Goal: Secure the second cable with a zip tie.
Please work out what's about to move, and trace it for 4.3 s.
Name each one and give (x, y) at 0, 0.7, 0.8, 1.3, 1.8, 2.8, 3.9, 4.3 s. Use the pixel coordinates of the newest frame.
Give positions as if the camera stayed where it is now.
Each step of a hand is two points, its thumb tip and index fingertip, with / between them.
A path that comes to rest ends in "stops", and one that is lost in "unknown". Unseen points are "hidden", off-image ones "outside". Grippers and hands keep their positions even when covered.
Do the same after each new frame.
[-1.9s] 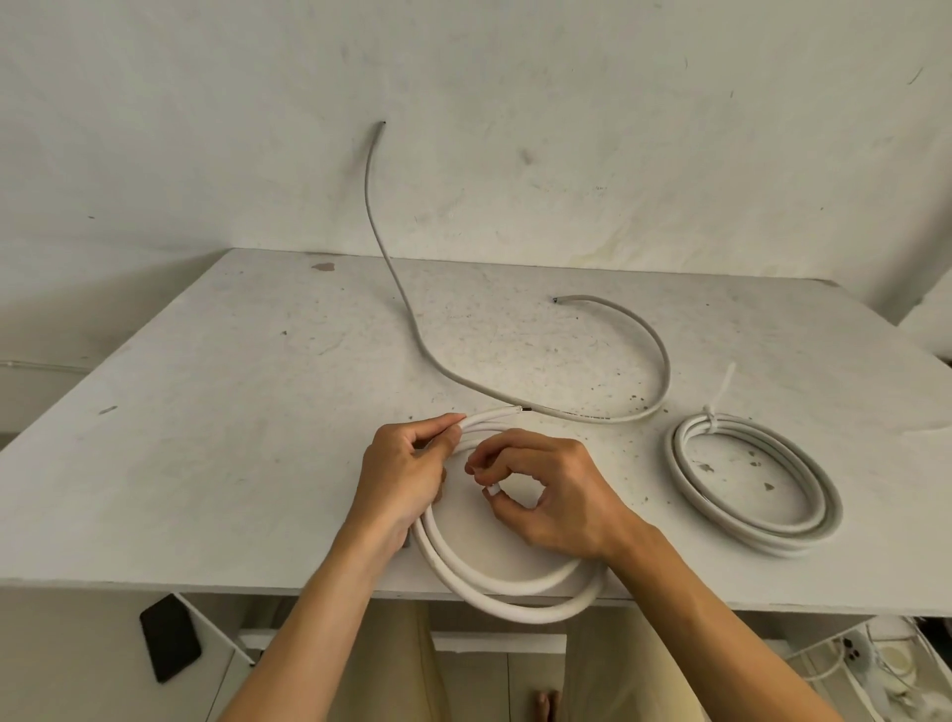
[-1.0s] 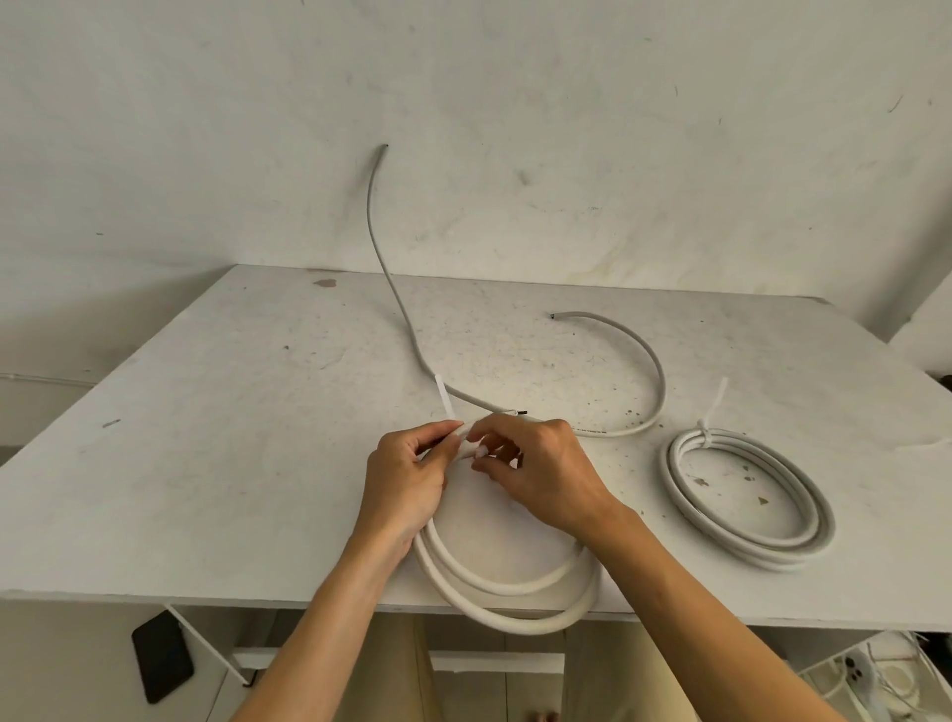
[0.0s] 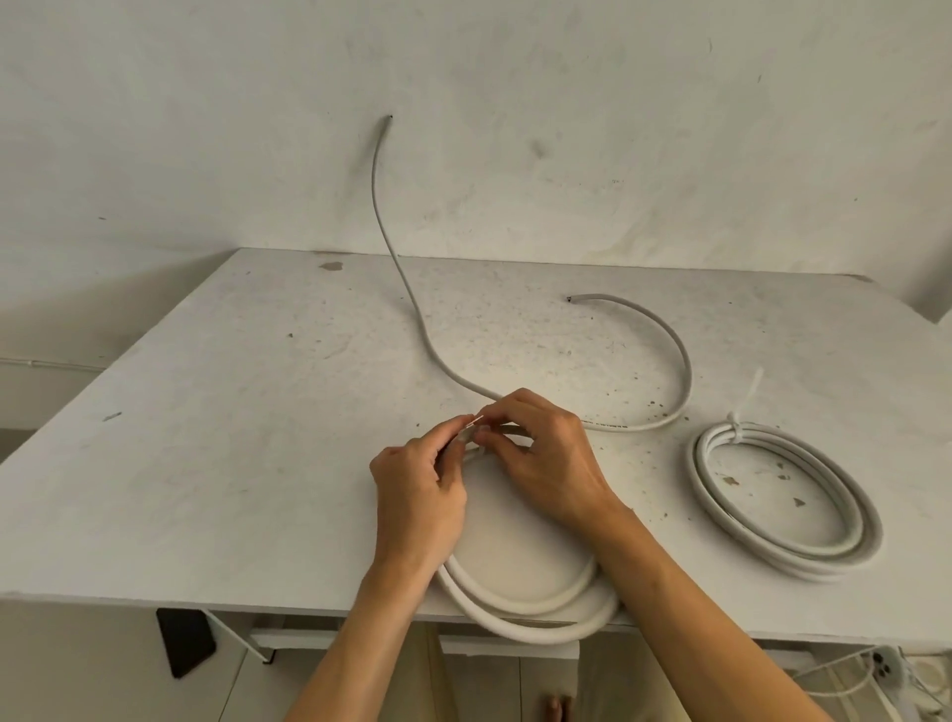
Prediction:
left hand: (462, 433)/(475, 413) (464, 429)/(470, 415) (454, 426)/(458, 398) (457, 425)/(465, 418) (452, 428)/(458, 430) (456, 428)/(463, 422) (465, 430)/(458, 438) (469, 428)/(460, 439)

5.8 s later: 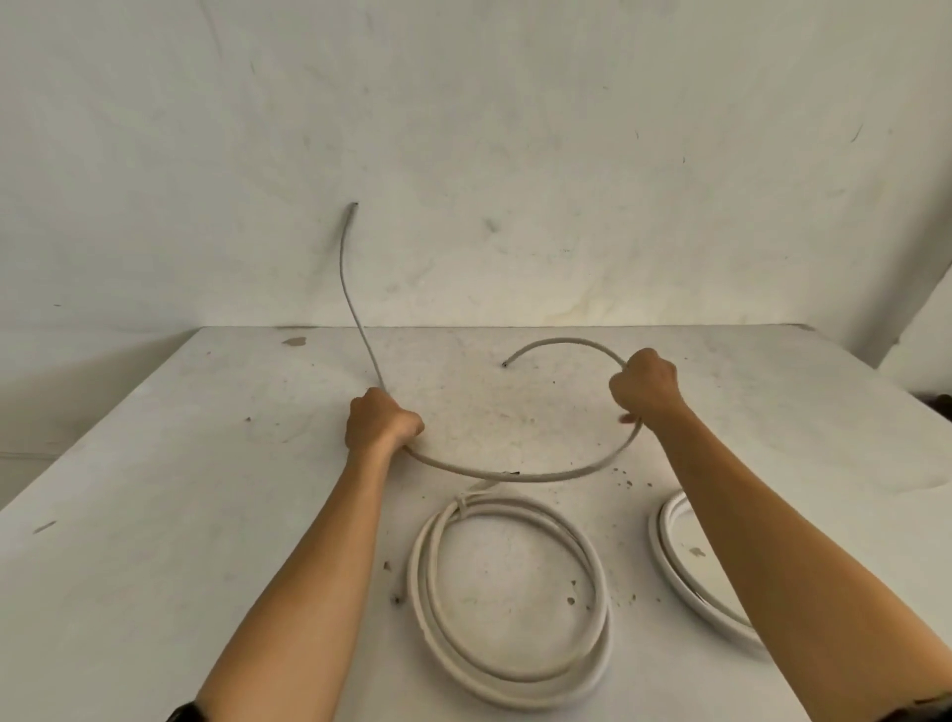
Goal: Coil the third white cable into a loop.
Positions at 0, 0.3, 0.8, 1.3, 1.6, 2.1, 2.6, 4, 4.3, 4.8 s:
thin grey-white cable: (491, 475) (497, 444) (535, 378) (514, 356) (510, 311) (501, 295) (465, 264) (479, 358) (501, 365) (517, 391)
left hand: (409, 427)/(394, 419) (398, 424)/(403, 411) (397, 296)/(422, 316) (405, 268)/(433, 291) (387, 290)/(413, 293) (375, 276)/(400, 277) (381, 313)/(388, 302) (403, 294)/(410, 259) (423, 316)/(430, 265) (440, 348)/(473, 293)
right hand: (629, 383)/(627, 379) (618, 290)/(598, 271) (571, 284)/(550, 279) (571, 263)/(566, 265) (610, 275)/(598, 265) (604, 232)/(579, 231) (498, 358)/(481, 349) (564, 302)/(523, 310) (549, 286)/(524, 310) (537, 308)/(525, 291)

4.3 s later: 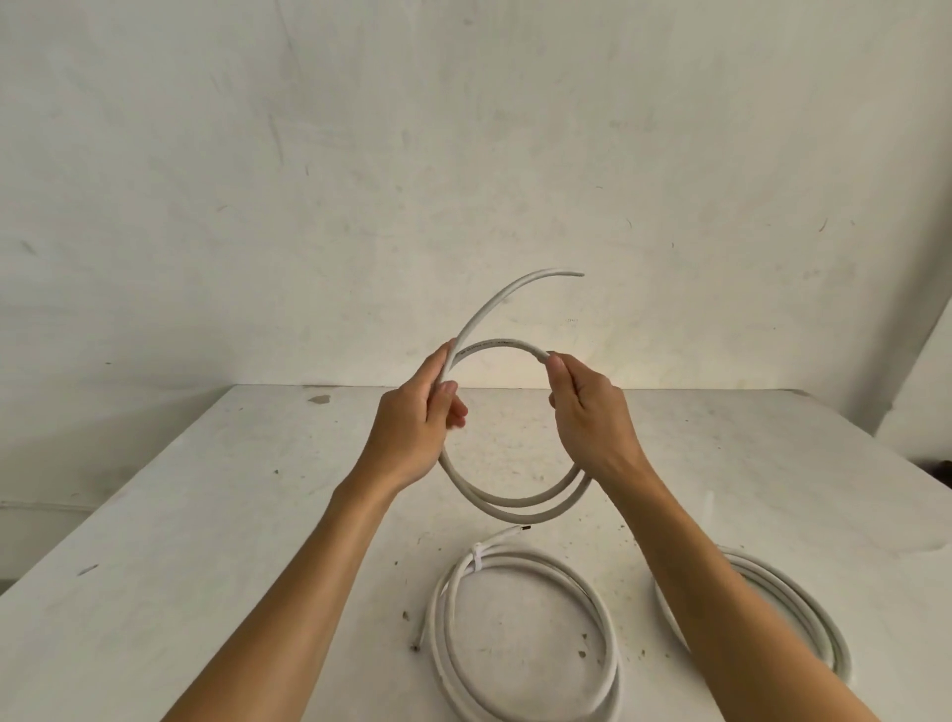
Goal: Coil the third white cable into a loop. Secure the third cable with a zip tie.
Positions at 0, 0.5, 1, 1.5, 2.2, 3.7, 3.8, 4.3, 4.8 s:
thin grey-white cable: (515, 424) (530, 447) (533, 474) (519, 487) (564, 517) (601, 477) (548, 474) (387, 518) (324, 582)
white zip tie: (922, 548) (922, 548) (922, 548) (922, 548) (922, 548) (937, 456) (853, 422) (378, 501) (260, 527)
left hand: (447, 379)/(454, 337) (461, 407)/(491, 361) (483, 407)/(503, 365) (473, 420)/(501, 402) (539, 427)/(550, 422) (552, 398)/(561, 388) (504, 397)/(511, 387) (346, 444)/(354, 437) (292, 508)/(302, 505)
right hand: (556, 355)/(535, 376) (546, 375)/(536, 359) (525, 406)/(524, 391) (519, 412)/(514, 396) (552, 437)/(556, 426) (922, 514)/(920, 503) (848, 461)/(846, 452) (450, 441)/(435, 432) (323, 509)/(316, 502)

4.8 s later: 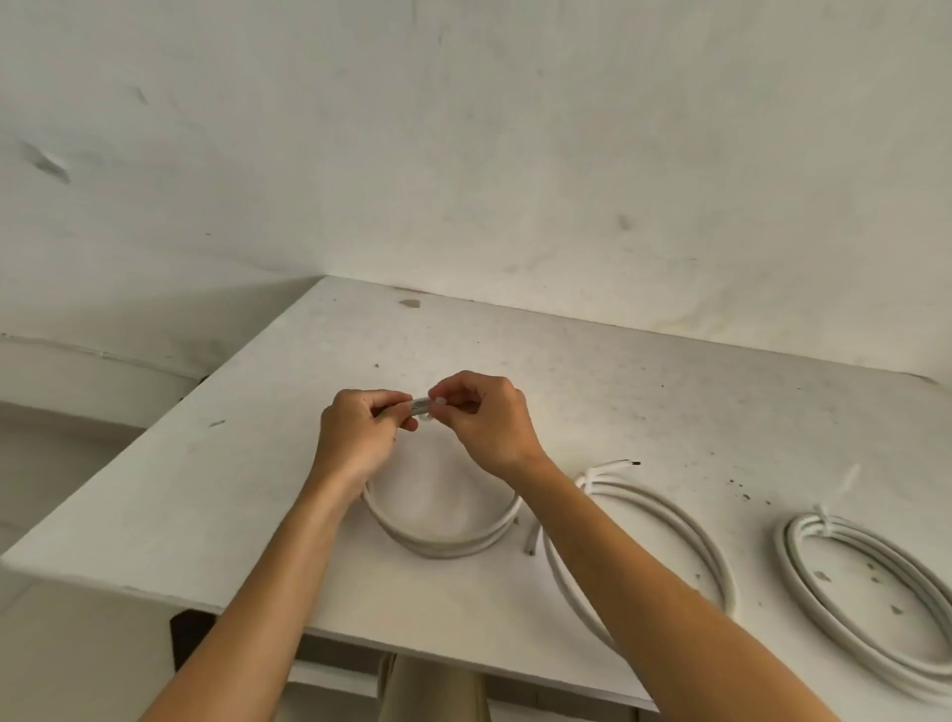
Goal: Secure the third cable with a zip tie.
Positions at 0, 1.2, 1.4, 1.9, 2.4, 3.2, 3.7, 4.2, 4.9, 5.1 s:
thin grey-white cable: (442, 476) (437, 492) stops
white zip tie: (424, 411) (416, 418) (418, 412) (410, 409) (405, 385) (412, 396) (412, 399) (410, 401) (407, 417) (407, 419)
left hand: (407, 402)/(416, 400) (402, 410)/(392, 420) (402, 407)/(406, 404) (387, 413)/(400, 406) (411, 387)/(411, 403) (401, 392)/(417, 392) (401, 406)/(408, 399) (399, 405)/(414, 398) (414, 408)/(418, 401) (419, 406)/(424, 398)
right hand: (440, 407)/(435, 399) (430, 430)/(420, 418) (430, 420)/(421, 406) (423, 421)/(414, 403) (428, 419)/(422, 405) (428, 414)/(423, 405) (430, 409)/(426, 398) (420, 406)/(423, 398) (425, 403)/(421, 404) (429, 401)/(425, 404)

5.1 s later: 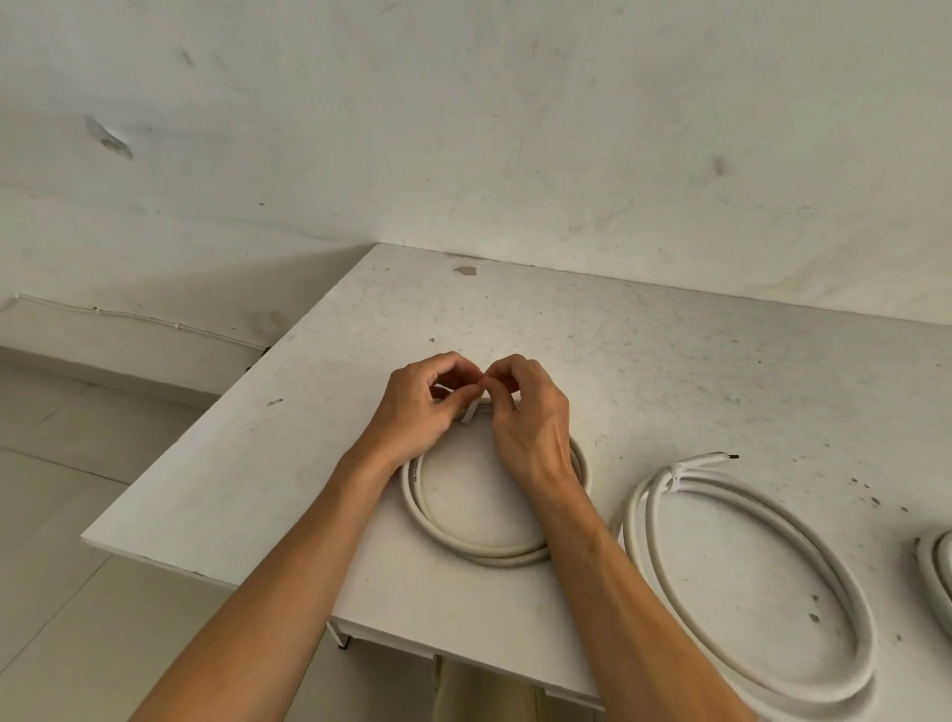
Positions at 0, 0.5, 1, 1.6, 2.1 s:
white zip tie: (472, 408) (479, 379) (476, 399) (476, 408) (485, 415)
left hand: (480, 388)/(486, 380) (476, 389)/(480, 381) (476, 399)/(487, 393) (473, 403)/(482, 393) (479, 413)/(488, 402)
right hand: (492, 383)/(488, 385) (480, 384)/(485, 366) (481, 404)/(490, 411) (484, 406)/(487, 442) (494, 433)/(506, 449)

